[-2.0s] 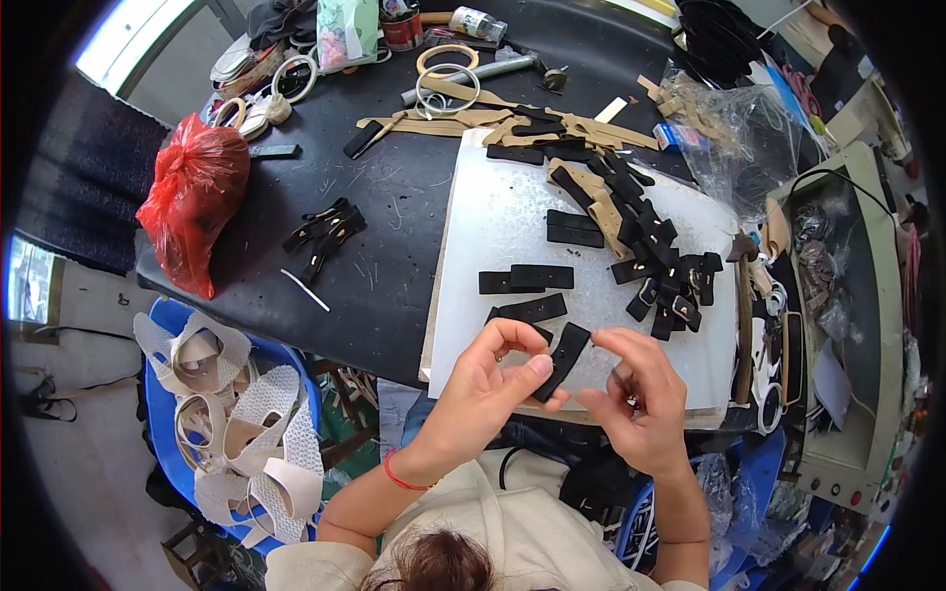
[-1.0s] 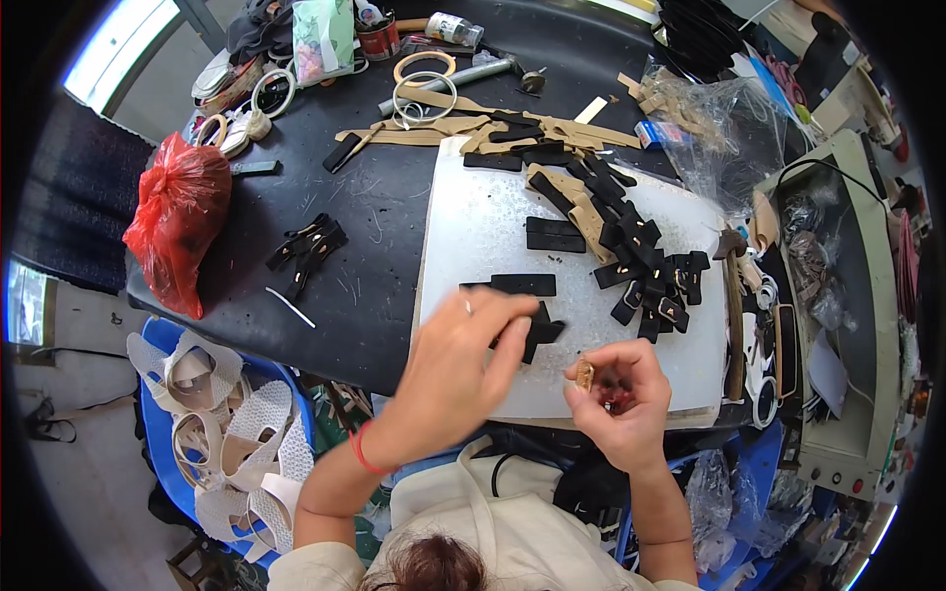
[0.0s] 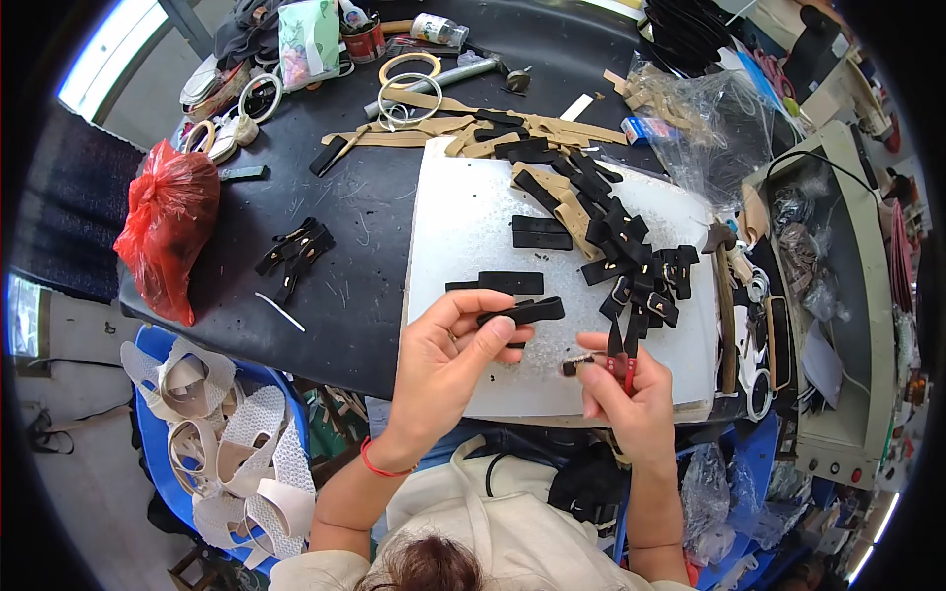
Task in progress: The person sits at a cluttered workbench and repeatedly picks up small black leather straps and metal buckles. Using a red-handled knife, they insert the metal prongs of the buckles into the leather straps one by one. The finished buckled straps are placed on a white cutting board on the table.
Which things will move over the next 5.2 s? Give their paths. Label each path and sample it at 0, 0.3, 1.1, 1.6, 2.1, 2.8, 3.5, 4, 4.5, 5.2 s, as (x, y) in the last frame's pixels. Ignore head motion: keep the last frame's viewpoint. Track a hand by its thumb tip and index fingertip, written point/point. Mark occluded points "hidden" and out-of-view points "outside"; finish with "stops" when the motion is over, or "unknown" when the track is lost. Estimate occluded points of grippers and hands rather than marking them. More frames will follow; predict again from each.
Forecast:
red-handled thread snips: (622, 355) (617, 380) (619, 379) (619, 355) (608, 340) (547, 370) (573, 387) (575, 381) (577, 373) (543, 370)
gold metal buckle: (578, 363) (561, 373) (565, 375) (554, 376) (548, 365) hidden hidden hidden hidden hidden
black leather strap: (522, 312) (559, 347) (553, 357) (550, 372) (550, 364) (519, 352) (389, 300) (317, 269) stops
black leather strap: hidden hidden hidden hidden hidden hidden hidden (629, 281) (529, 346) (530, 355)
left hand: (510, 320)/(517, 298) (537, 360)/(550, 331) (538, 390)/(546, 345) (543, 391)/(545, 356) (527, 364)/(546, 344) (516, 373)/(525, 326) (401, 321)/(406, 298) (486, 339)/(482, 288) (528, 340)/(546, 327) (512, 366)/(526, 342)
right hand: (577, 370)/(583, 353) (561, 380)/(572, 358) (567, 379)/(579, 357) (568, 369)/(577, 337) (565, 362)/(559, 341) (541, 380)/(556, 356) (535, 381)/(561, 373) (657, 298)/(655, 290) (555, 389)/(579, 352) (539, 383)/(560, 358)

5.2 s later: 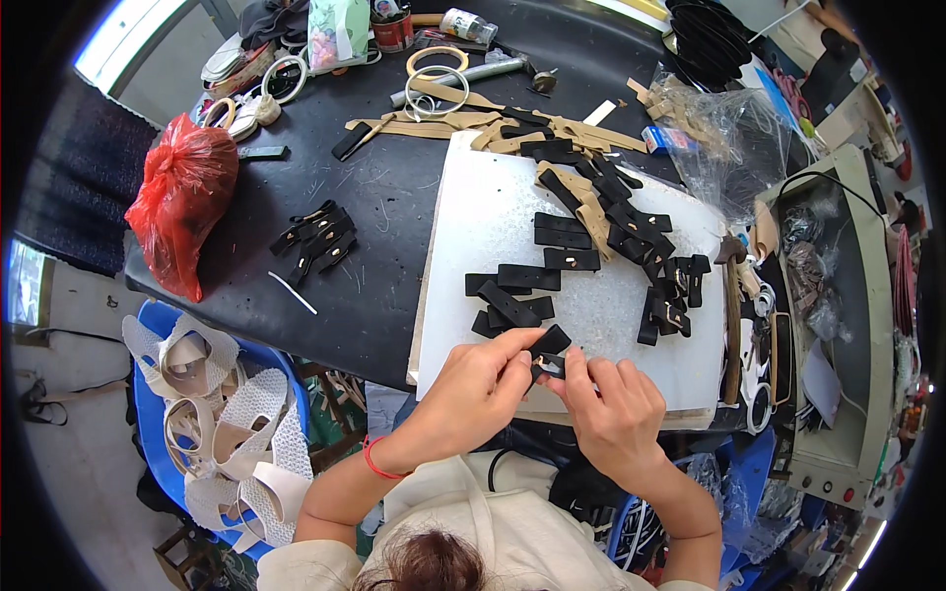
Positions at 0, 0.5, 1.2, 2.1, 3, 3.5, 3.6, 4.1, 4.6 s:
red-handled thread snips: (556, 366) (563, 373) (622, 320) (574, 358) (637, 360) (623, 388) (636, 376) (616, 400) (608, 399)
black leather strap: (544, 352) (545, 359) (573, 355) (557, 346) (572, 350) (526, 300) (519, 292) stops
gold metal buckle: hidden hidden hidden hidden (570, 363) (591, 363) (588, 359) (574, 373) (565, 365)
left hand: (526, 361)/(540, 338) (529, 367)/(542, 344) (554, 370)/(570, 337) (543, 371)/(553, 334) (552, 385)/(560, 351) (493, 322)/(512, 285) (502, 306)/(520, 276) (551, 383)/(558, 368) (544, 381)/(553, 365)
right hand: (552, 380)/(574, 356) (560, 382)/(591, 395) (593, 347)/(618, 307) (570, 370)/(591, 342) (581, 359)/(613, 325) (571, 382)/(587, 347) (579, 377)/(598, 341) (556, 393)/(585, 358) (548, 383)/(575, 350)

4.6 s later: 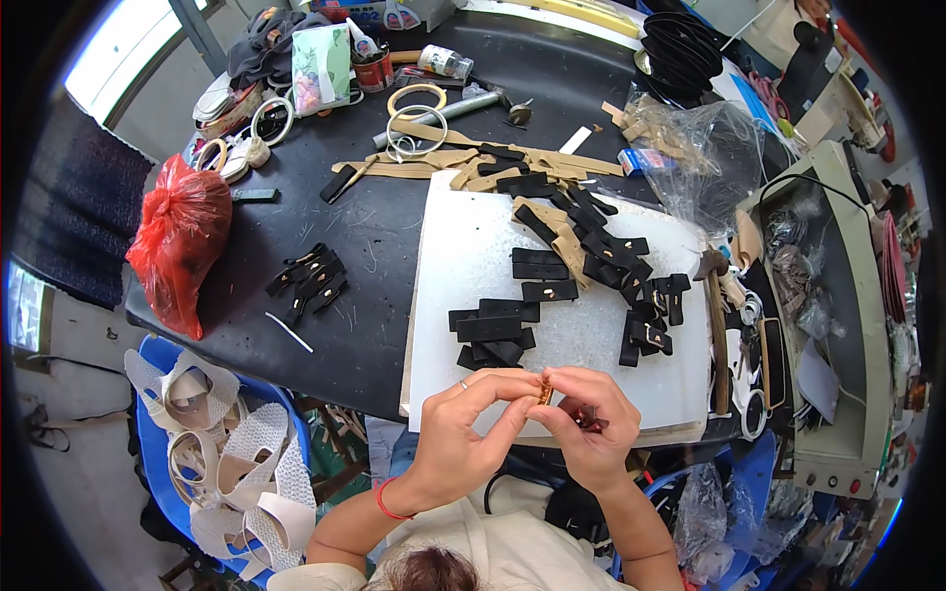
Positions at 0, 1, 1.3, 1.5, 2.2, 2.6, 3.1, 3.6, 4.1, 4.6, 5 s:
red-handled thread snips: (588, 421) (609, 386) (606, 395) (601, 410) (609, 410) (604, 394) (612, 362) (595, 364) (608, 385) (593, 384) (603, 372)
gold metal buckle: (545, 392) (570, 375) (563, 384) (558, 395) (563, 394) (564, 391) (541, 384) (536, 395) hidden hidden hidden
black leather strap: (538, 257) (538, 256) (521, 243) (516, 305) (554, 372) (556, 378) (545, 378) (542, 389) (546, 386) (548, 403) (554, 398)
left hand: (526, 407)/(534, 392) (520, 258)/(528, 248) (498, 252)/(500, 241) (502, 313)/(505, 296) (535, 396)/(549, 362) (550, 412)/(557, 366) (534, 393)/(539, 366) (538, 413)/(537, 381) (529, 407)/(541, 373) (542, 423)/(539, 390) (544, 419)/(548, 390)
right hand: (530, 409)/(553, 377) (570, 383)/(572, 364) (564, 396)/(572, 376) (560, 402)/(569, 386) (565, 400)/(578, 378) (567, 394)/(578, 375) (558, 388)/(566, 356) (552, 388)/(548, 368) (557, 389)/(559, 368) (548, 393)/(557, 387) (559, 386)/(556, 380)

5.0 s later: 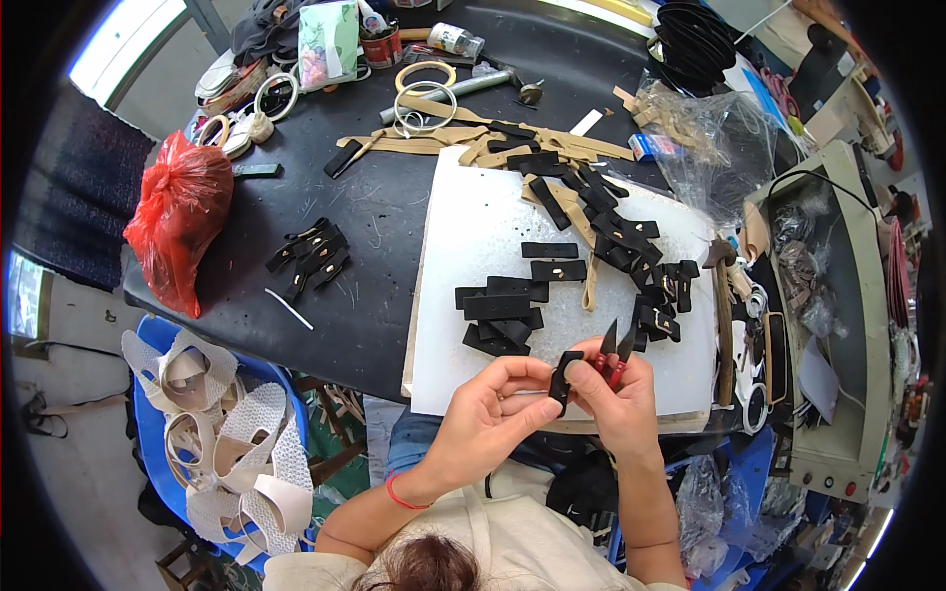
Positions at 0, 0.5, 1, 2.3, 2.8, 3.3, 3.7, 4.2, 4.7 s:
red-handled thread snips: (613, 356) (595, 381) (577, 366) (586, 404) (672, 329) (661, 365) (586, 370) (567, 372) (619, 384)
gold metal buckle: hidden hidden hidden (536, 379) (314, 245) (338, 255) stops
black leather strap: (563, 381) (554, 381) (549, 370) (536, 379) (311, 246) (338, 255) stops
black leather strap: (640, 322) (640, 322) (640, 322) (640, 322) (640, 322) (609, 346) (558, 356) stops
left hand: (553, 403)/(556, 373) (534, 396)/(547, 369) (533, 395)/(534, 360) (519, 385)/(527, 350) (325, 260)/(323, 249) (594, 377)/(590, 333) (550, 372)/(555, 340) (539, 381)/(546, 359) (565, 382)/(566, 348)
right hand: (568, 369)/(565, 363) (559, 385)/(565, 375) (543, 374)/(557, 371) (572, 394)/(539, 355) (666, 332)/(666, 296) (614, 349)/(615, 340) (572, 383)/(595, 347) (562, 381)/(578, 361) (572, 386)/(584, 361)

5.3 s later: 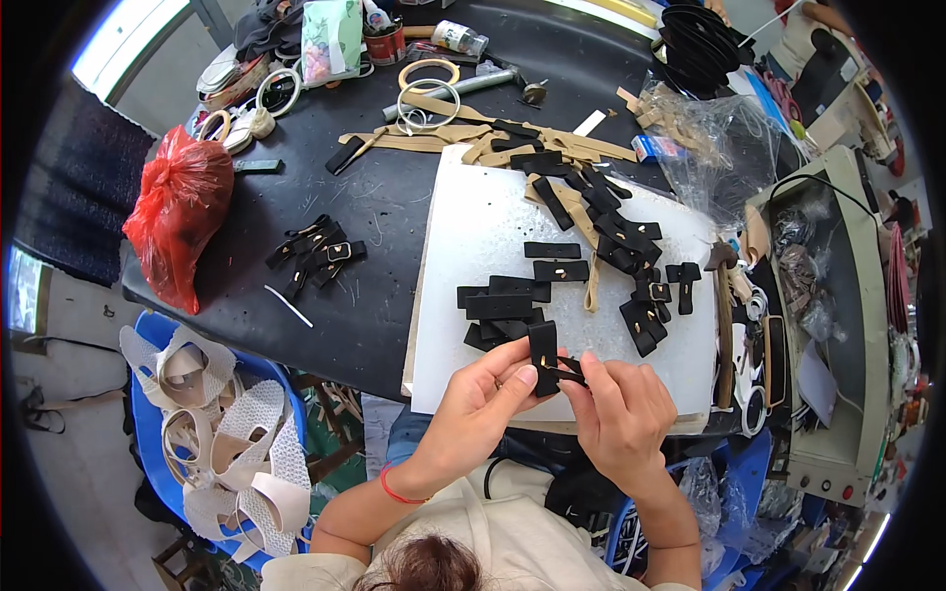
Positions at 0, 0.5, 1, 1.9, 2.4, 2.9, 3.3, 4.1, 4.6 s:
red-handled thread snips: (571, 371) (566, 381) (559, 385) (597, 406) (625, 361) (645, 377) (637, 400) (619, 392) (626, 366)
black leather strap: (544, 359) (544, 375) (543, 380) (558, 358) (497, 258) stops
gold metal buckle: (544, 362) (544, 378) (545, 382) (564, 369) (577, 367) (589, 365) (581, 378) (570, 383) (570, 388)
black leather strap: (553, 250) (553, 250) (553, 250) (553, 250) (553, 250) (555, 240) (577, 355) (569, 371) (559, 381)
left hand: (531, 364)/(551, 340) (533, 380)/(546, 357) (530, 383)/(540, 365) (529, 390)/(550, 357) (481, 236)/(485, 223) (534, 252)/(541, 239) (559, 371)/(570, 348) (543, 380)/(560, 363) (554, 406)/(556, 371)
right hand: (566, 385)/(588, 355) (563, 392)/(577, 371) (550, 402)/(566, 382) (544, 387)/(567, 347) (587, 355)/(589, 362) (591, 378)/(598, 354) (586, 388)/(600, 365) (581, 388)/(595, 373) (577, 386)/(588, 360)

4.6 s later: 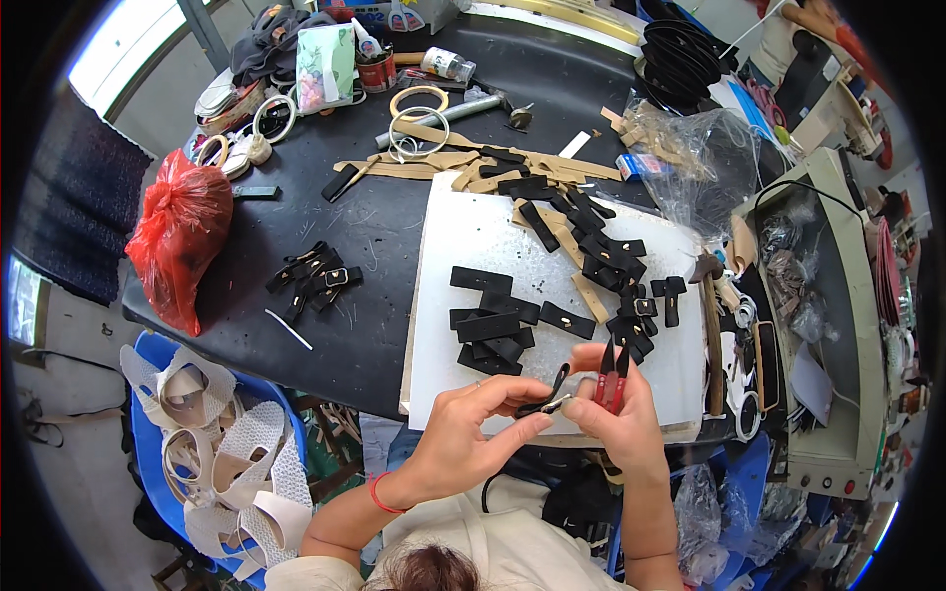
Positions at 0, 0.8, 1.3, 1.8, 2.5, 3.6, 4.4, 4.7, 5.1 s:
red-handled thread snips: (610, 378) (601, 383) (600, 402) (609, 410) (571, 432) (570, 442) (616, 422) (606, 409) (553, 420)
gold metal buckle: (557, 402) (547, 380) (543, 386) (534, 389) hidden hidden (531, 399) (530, 398) (492, 384)
black leather strap: (547, 396) (544, 380) (540, 393) (531, 396) (521, 401) (519, 413) (534, 403) (530, 398) (492, 382)
left hand: (542, 420)/(543, 386) (535, 390)/(539, 374) (527, 402)/(540, 374) (533, 408)/(536, 380) (527, 411)/(533, 387) (511, 423)/(527, 400) (516, 413)/(532, 388) (512, 406)/(525, 375) (465, 392)/(479, 366)
right hand: (564, 400)/(574, 374) (564, 382)/(559, 364) (556, 402)/(558, 373) (555, 400)/(560, 390) (536, 411)/(550, 396) (535, 423)/(544, 407) (551, 415)/(560, 396) (546, 415)/(554, 376) (536, 410)/(516, 373)

